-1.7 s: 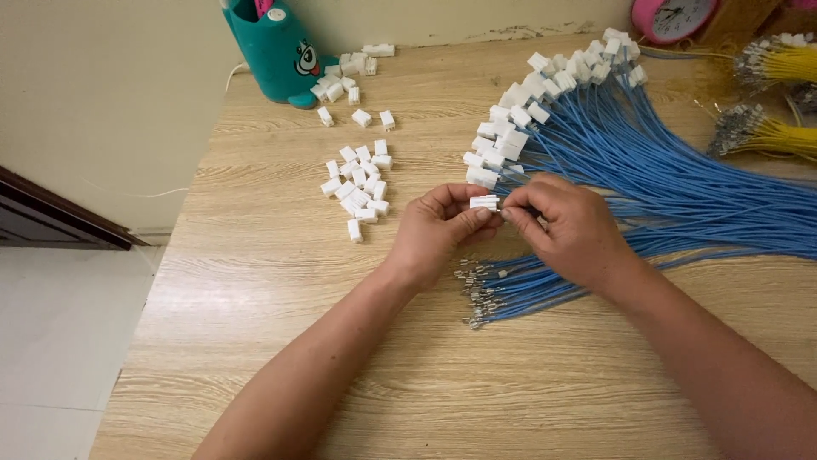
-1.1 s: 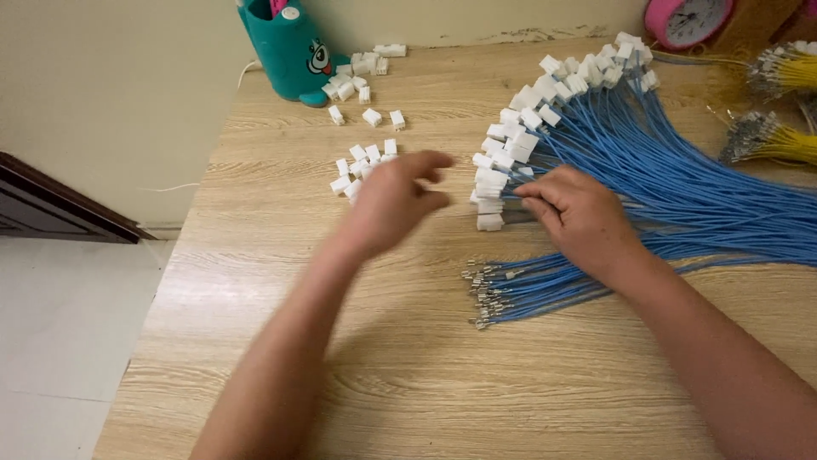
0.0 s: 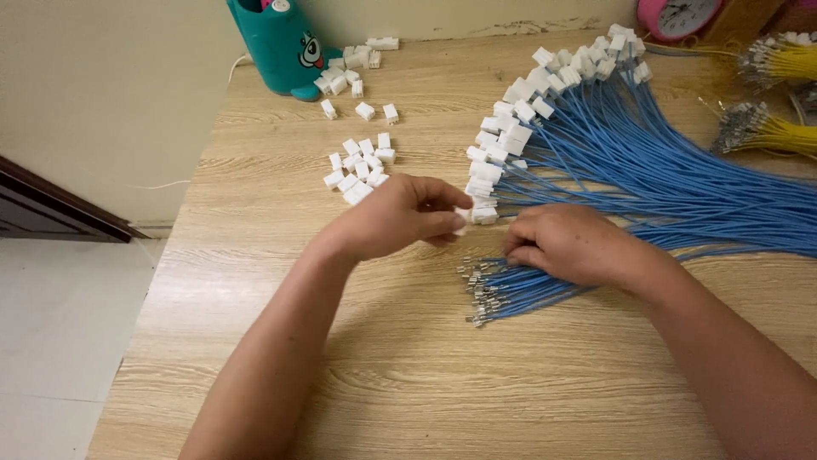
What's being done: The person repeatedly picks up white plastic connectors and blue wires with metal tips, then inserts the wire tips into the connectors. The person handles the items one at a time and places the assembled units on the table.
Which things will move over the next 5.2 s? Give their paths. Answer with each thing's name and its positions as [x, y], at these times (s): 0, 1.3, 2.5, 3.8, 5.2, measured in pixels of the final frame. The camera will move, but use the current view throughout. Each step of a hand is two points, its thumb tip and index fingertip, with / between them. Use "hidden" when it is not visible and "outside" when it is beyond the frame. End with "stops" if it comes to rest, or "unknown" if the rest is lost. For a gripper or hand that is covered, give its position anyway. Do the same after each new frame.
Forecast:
white plastic connector: [460, 221] [476, 192] [479, 202] [484, 202] [482, 193]
blue wire with metal tip: [651, 245] [654, 218] [654, 221] [648, 225] hidden
left hand: [461, 223]/[469, 208] [467, 188]/[476, 177] [493, 221]/[492, 186] [494, 217]/[492, 192] [390, 211]/[388, 197]
right hand: [506, 254]/[516, 258] [529, 192]/[525, 194] [521, 195]/[516, 198] [514, 205]/[515, 207] [519, 243]/[518, 248]

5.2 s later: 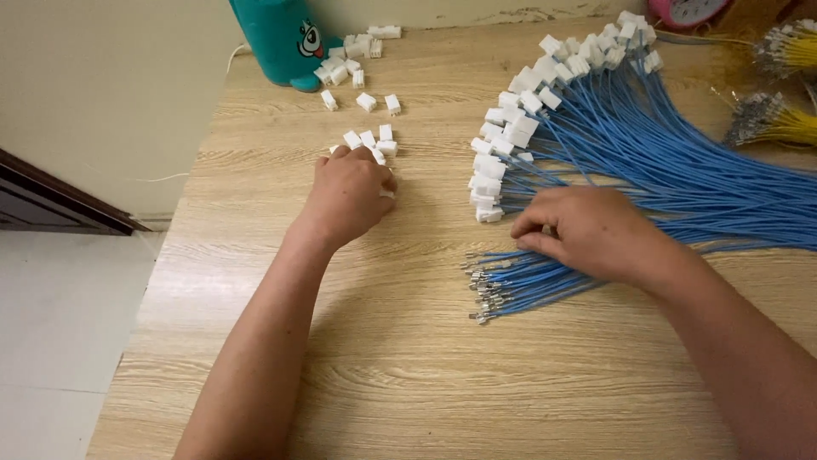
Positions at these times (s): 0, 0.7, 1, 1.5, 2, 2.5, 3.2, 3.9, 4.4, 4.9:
white plastic connector: hidden [465, 188] [474, 188] [472, 192] [481, 186] [483, 189] [479, 186] [487, 193] [491, 197] [494, 201]
left hand: [391, 204]/[389, 191] [468, 196]/[471, 182] [475, 195]/[480, 177] [485, 203]/[483, 174] [476, 191]/[484, 166] [477, 196]/[487, 170] [474, 192]/[483, 168] [481, 199]/[488, 175] [495, 206]/[497, 179] [496, 206]/[497, 186]
right hand: [523, 238]/[521, 243] [522, 231]/[528, 234] [522, 199]/[518, 202] [528, 183]/[520, 191] [532, 179]/[530, 194] [527, 186]/[528, 201] [530, 187]/[528, 198] [526, 194]/[525, 198] [519, 201]/[519, 207] [512, 203]/[513, 206]

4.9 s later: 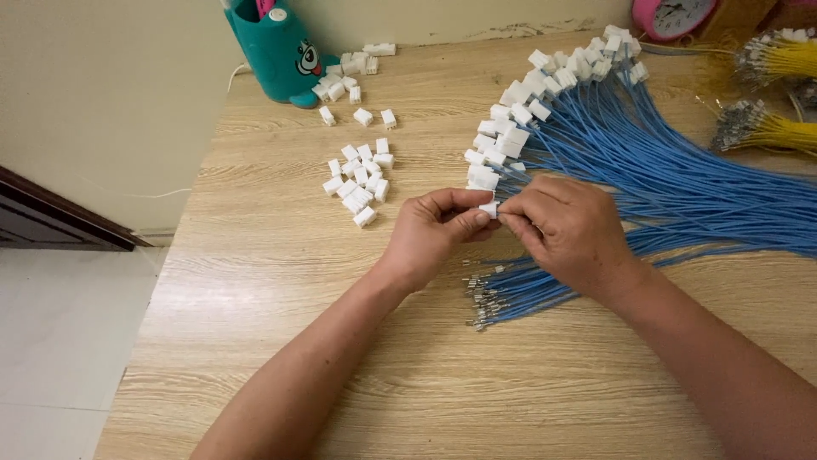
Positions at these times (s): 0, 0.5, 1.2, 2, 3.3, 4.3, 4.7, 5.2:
white plastic connector: [488, 210] [481, 200] [484, 192] [464, 199] hidden hidden hidden hidden
white plastic connector: [382, 189] [382, 189] hidden hidden [469, 199] [470, 204] [473, 202] [480, 201]
blue wire with metal tip: [645, 226] [639, 221] [633, 206] hidden hidden hidden hidden hidden
blue wire with metal tip: hidden hidden hidden [643, 247] [646, 223] [650, 225] stops
left hand: [489, 214]/[490, 194] [479, 201]/[480, 182] [434, 180]/[437, 158] [390, 197]/[385, 184] [477, 211]/[476, 187] [483, 219]/[475, 192] [483, 216]/[479, 188] [472, 207]/[474, 188]
right hand: [504, 211]/[505, 214] [508, 199]/[505, 200] [524, 186]/[518, 179] [502, 258]/[509, 260] [514, 193]/[510, 198] [514, 201]/[513, 203] stops

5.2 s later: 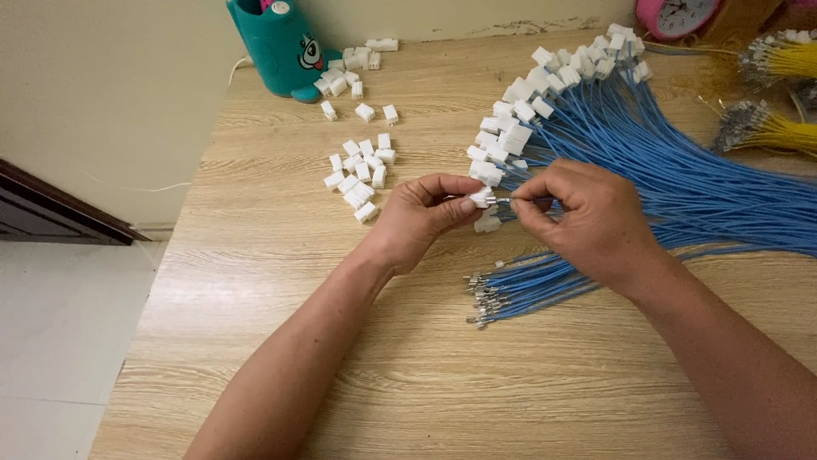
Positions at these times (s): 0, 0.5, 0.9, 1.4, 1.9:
left hand: [474, 204]/[476, 185] [486, 208]/[481, 186] stops
right hand: [519, 199]/[518, 201] [514, 202]/[514, 204] [511, 201]/[512, 205] [512, 199]/[513, 209] [504, 206]/[505, 210]

